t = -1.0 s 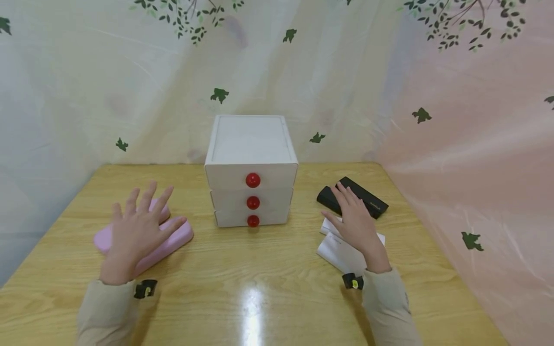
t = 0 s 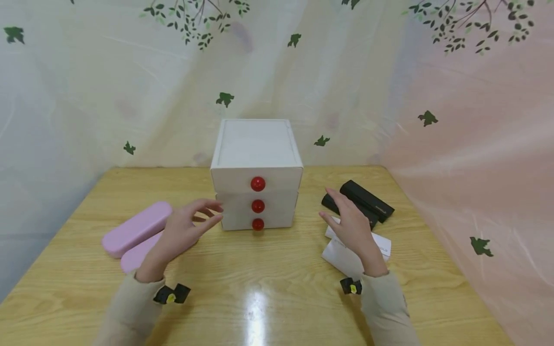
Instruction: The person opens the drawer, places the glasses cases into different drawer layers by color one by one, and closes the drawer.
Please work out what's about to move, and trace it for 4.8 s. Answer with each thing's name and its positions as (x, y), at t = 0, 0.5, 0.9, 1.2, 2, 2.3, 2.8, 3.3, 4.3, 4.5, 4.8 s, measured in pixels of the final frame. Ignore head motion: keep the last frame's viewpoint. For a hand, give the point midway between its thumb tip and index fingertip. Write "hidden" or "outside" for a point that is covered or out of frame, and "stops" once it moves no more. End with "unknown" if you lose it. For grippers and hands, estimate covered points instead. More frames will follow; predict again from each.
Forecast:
left hand: (223, 211) (243, 202) (253, 195) (255, 192) (257, 191) stops
right hand: (324, 201) (325, 202) (323, 201) (318, 195) (302, 169) (299, 166) (296, 164) (296, 163) (296, 157) stops

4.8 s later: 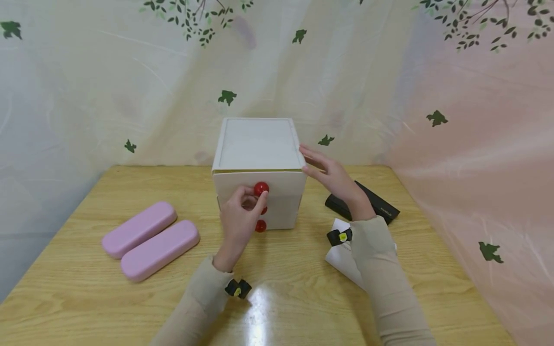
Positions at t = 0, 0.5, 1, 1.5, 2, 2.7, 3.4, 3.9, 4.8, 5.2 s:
white drawer with red knob: (260, 183) (260, 188) (260, 194) (260, 202) (260, 207) (259, 211) stops
left hand: (263, 194) (263, 204) (262, 216) (262, 231) (262, 241) (260, 250) (250, 249) (205, 243) (179, 231) (176, 234)

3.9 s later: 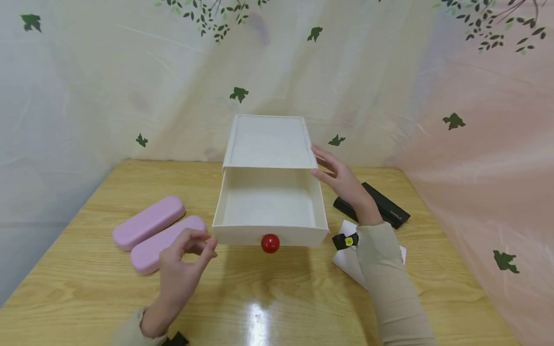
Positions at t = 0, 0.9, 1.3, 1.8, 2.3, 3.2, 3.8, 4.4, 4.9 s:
pink glasses case: (167, 243) (167, 243) (167, 243) (168, 243) (169, 240) (157, 191) (194, 185) (246, 188) (272, 192)
left hand: (215, 239) (188, 227) (186, 230) (181, 242) (179, 236) (170, 188) (211, 186) (256, 191) (278, 199)

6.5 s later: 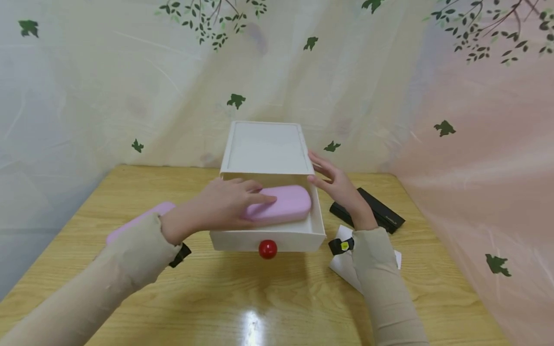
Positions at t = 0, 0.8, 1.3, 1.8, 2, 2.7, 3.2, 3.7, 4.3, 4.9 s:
pink glasses case: (269, 205) (271, 191) (269, 187) stops
pink glasses case: (141, 222) (141, 222) (141, 222) (141, 222) (141, 222) (141, 222) (141, 222) (141, 222) (148, 225) (153, 218)
left hand: (268, 213) (270, 192) (268, 185) (267, 197) (261, 196) (220, 191) (179, 205) (157, 220) (149, 229) (151, 223)

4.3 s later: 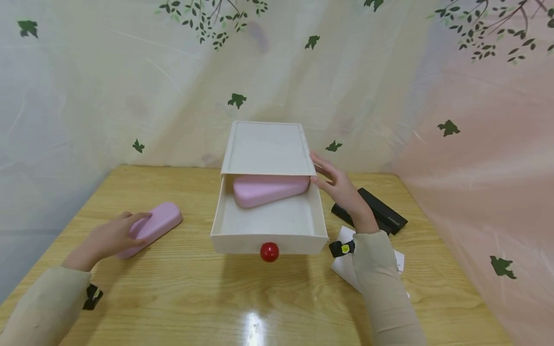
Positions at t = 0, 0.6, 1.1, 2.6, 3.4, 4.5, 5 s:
pink glasses case: (146, 230) (149, 224) (154, 207) (252, 198) (267, 210) (273, 212) (275, 210)
left hand: (150, 230) (152, 223) (153, 209) (261, 203) (274, 214) (276, 216) (268, 212)

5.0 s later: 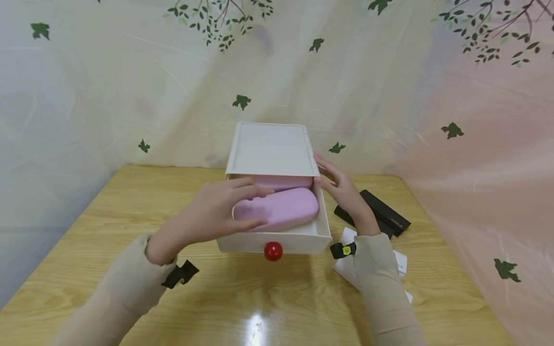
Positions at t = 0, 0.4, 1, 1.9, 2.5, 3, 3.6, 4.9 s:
white drawer with red knob: (274, 233) (274, 233) (274, 233) (274, 232) (274, 228) (274, 222) (272, 207) (270, 187)
left hand: (270, 210) (273, 238) (271, 263) (276, 262) (278, 256) (278, 246) (277, 226) (278, 196)

